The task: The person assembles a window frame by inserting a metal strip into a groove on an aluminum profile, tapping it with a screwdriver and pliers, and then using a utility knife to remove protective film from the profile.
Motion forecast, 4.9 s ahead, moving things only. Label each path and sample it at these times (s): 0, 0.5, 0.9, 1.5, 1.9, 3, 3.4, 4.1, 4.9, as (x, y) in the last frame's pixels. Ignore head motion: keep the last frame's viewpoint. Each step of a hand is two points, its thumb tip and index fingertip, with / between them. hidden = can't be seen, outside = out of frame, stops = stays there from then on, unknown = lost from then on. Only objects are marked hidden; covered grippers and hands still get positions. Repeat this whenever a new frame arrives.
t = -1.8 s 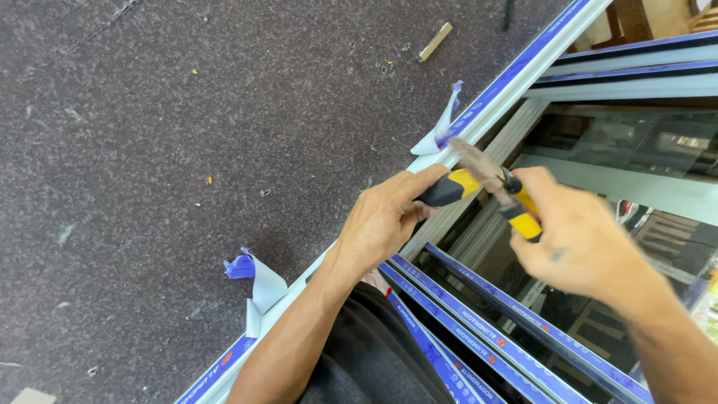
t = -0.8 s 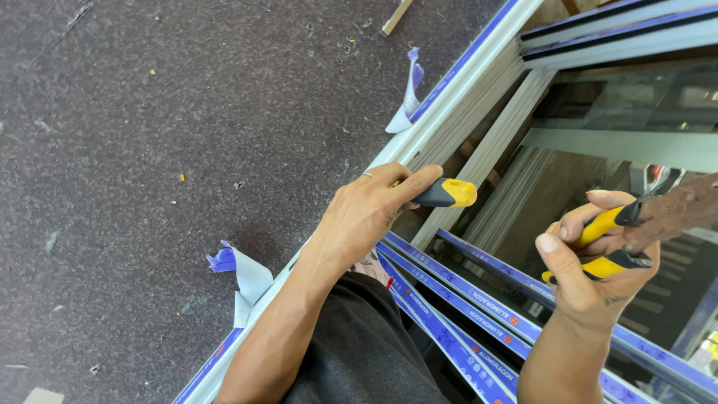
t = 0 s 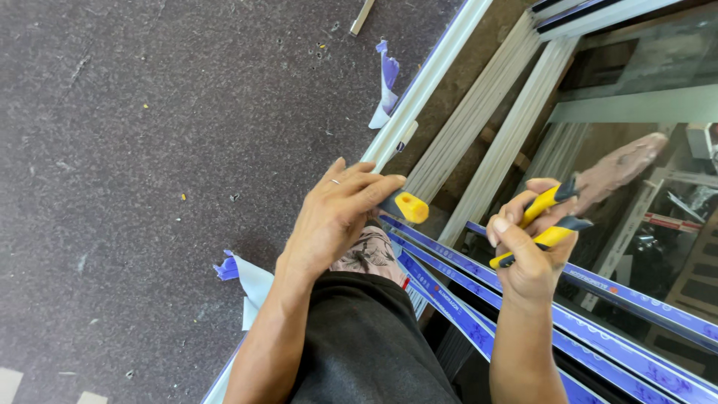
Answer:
yellow and black screwdriver: (399, 204) (343, 172) (379, 168) (383, 157) (380, 159) (407, 183) (373, 172) (385, 178) (373, 192)
yellow-handled pliers: (570, 204) (541, 194) (555, 179) (623, 159) (472, 135) (658, 245) (657, 215) (628, 216) (598, 183)
left hand: (375, 206)/(402, 177) (363, 188)/(354, 144) (376, 189)/(376, 140) (390, 181)/(380, 131) (386, 179)/(379, 132) (371, 200)/(406, 155) (371, 188)/(379, 142) (367, 193)/(388, 150) (370, 200)/(382, 158)
right hand: (503, 220)/(536, 181) (493, 210)/(508, 179) (494, 205)/(518, 171) (551, 174)/(579, 124) (509, 134)/(498, 85) (580, 212)/(652, 165) (558, 212)/(611, 173) (507, 196)/(526, 155) (514, 212)/(550, 171)

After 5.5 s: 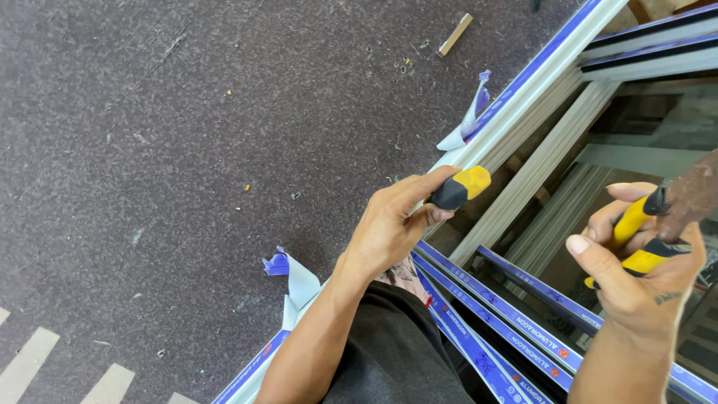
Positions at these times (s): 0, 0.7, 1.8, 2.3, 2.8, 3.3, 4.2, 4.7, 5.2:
yellow and black screwdriver: (451, 193) (457, 190) (457, 207) (427, 204) (384, 169) (448, 209) (422, 199) (454, 205) (441, 191)
yellow-handled pliers: (664, 222) (717, 225) (624, 241) (463, 229) (499, 256) (518, 258) (615, 269) (607, 259) (632, 244)
left hand: (449, 214)/(456, 168) (455, 213)/(462, 168) (431, 225)/(465, 183) (419, 222)/(447, 189) (407, 199)/(399, 153) (420, 220)/(459, 190) (428, 217)/(438, 177) (432, 222)/(455, 179) (436, 215)/(450, 168)
right hand: (580, 241)/(619, 204) (613, 191)/(641, 166) (556, 262)/(600, 224) (501, 282)/(516, 237) (472, 278)/(492, 252) (480, 274)/(503, 251) (550, 282)/(592, 253) (537, 267)/(573, 238) (552, 250)/(590, 214)

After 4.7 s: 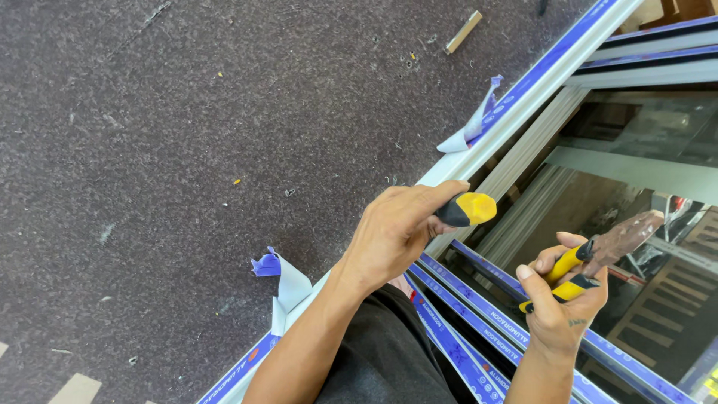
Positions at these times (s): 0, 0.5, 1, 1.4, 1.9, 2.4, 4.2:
yellow and black screwdriver: (458, 210) (439, 194) (437, 203) (431, 198) (434, 199) (388, 153) (153, 24)
yellow-handled pliers: (587, 263) (609, 250) (515, 210) (660, 217) (689, 233) (613, 204) (345, 77)
white aluminum window frame with purple film: (415, 196) (415, 196) (415, 196) (415, 196) (415, 196) (415, 196) (419, 151)
left hand: (430, 223)/(459, 182) (434, 216)/(453, 170) (440, 217)/(457, 175) (440, 215)/(452, 167) (434, 216)/(454, 173) (407, 178)/(383, 126) (289, 297)/(225, 284)
right hand: (524, 269)/(560, 243) (542, 255)/(581, 222) (570, 247)/(571, 186) (602, 247)/(655, 187) (574, 241)/(630, 176) (548, 236)/(589, 176) (551, 9)/(541, 8)

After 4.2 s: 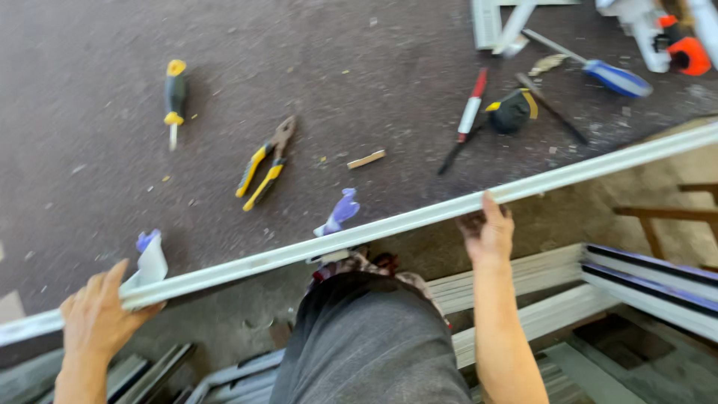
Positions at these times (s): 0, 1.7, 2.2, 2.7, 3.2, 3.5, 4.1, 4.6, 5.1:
white aluminum window frame with purple film: (325, 244) outside outside outside outside (676, 114) (716, 119) (716, 119) outside
thin dark metal file: (552, 108) (552, 108) (552, 108) (552, 108) (552, 108) (552, 108) (544, 94) (578, 199) (515, 212)
left hand: (166, 300)/(128, 259) (528, 290)/(474, 280) (620, 253)/(553, 223) (552, 197)/(513, 179) (512, 193)/(483, 169) (498, 204)/(477, 182) (406, 235)/(388, 226) outside unknown

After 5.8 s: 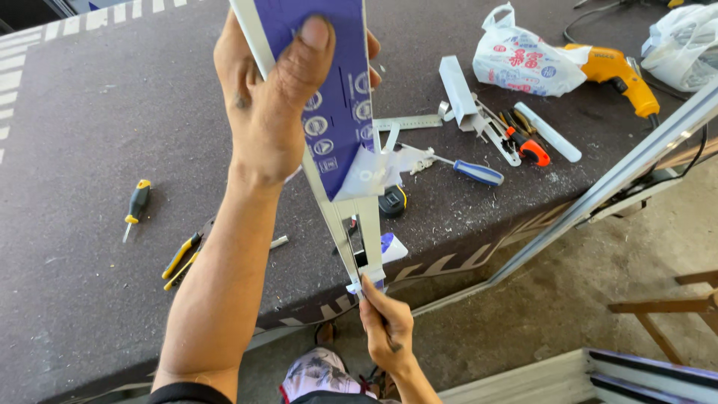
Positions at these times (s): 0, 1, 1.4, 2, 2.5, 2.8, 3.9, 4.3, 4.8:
thin dark metal file: (358, 269) (370, 255) (361, 300) (353, 262) (354, 263) (354, 259) (355, 271) (360, 258) (360, 273)
left hand: (317, 42)/(330, 21) (341, 54)/(339, 41) (335, 58)/(334, 28) (310, 57)/(326, 46) (299, 51)/(321, 36) (301, 52)/(321, 29) (297, 56)/(317, 33) (312, 55)/(320, 21) (306, 56)/(320, 30)
right hand: (362, 294)/(360, 268) (380, 298)/(375, 258) (358, 321)/(351, 285) (361, 296)/(361, 262) (357, 295)/(355, 263) (359, 297)/(358, 262) (357, 293)/(359, 262) (359, 296)/(360, 264) (365, 300)/(362, 270)

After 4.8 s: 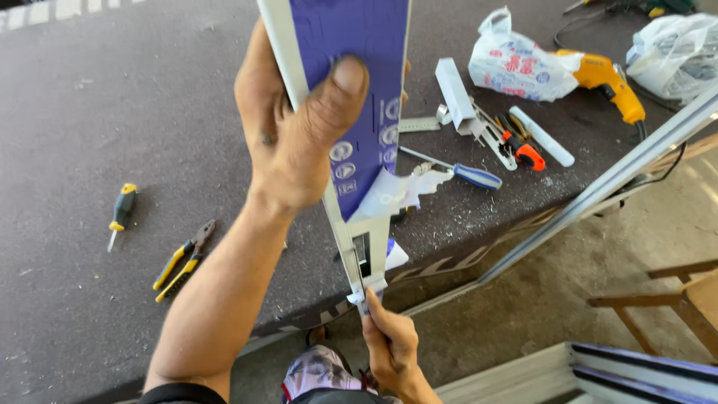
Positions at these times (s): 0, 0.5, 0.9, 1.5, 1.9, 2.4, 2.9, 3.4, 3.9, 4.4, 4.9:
white aluminum window frame with purple film: (357, 191) (357, 192) (358, 193) (345, 195) (338, 188) (347, 192) (359, 204) (365, 202) (368, 195) stops
thin dark metal file: (361, 278) (361, 262) (381, 276) (381, 280) (371, 263) (365, 262) (368, 288) (353, 268) (356, 281) (351, 268) (350, 265)
left hand: (349, 75)/(353, 44) (349, 87)/(357, 41) (365, 83)/(369, 45) (377, 106)/(375, 59) (372, 109)/(374, 54) (366, 101)/(360, 55) (341, 94)/(338, 55) (323, 84)/(344, 35) (316, 96)/(344, 68) (323, 88)/(349, 63) (324, 85)/(338, 59)
right hand: (369, 306)/(367, 277) (368, 300)/(369, 265) (404, 321)/(390, 271) (393, 316)/(378, 265) (380, 301)/(370, 246) (374, 308)/(366, 253) (392, 339)/(383, 296) (360, 314)/(365, 279) (358, 318)/(360, 283) (353, 307)/(356, 273) (353, 310)/(356, 275)

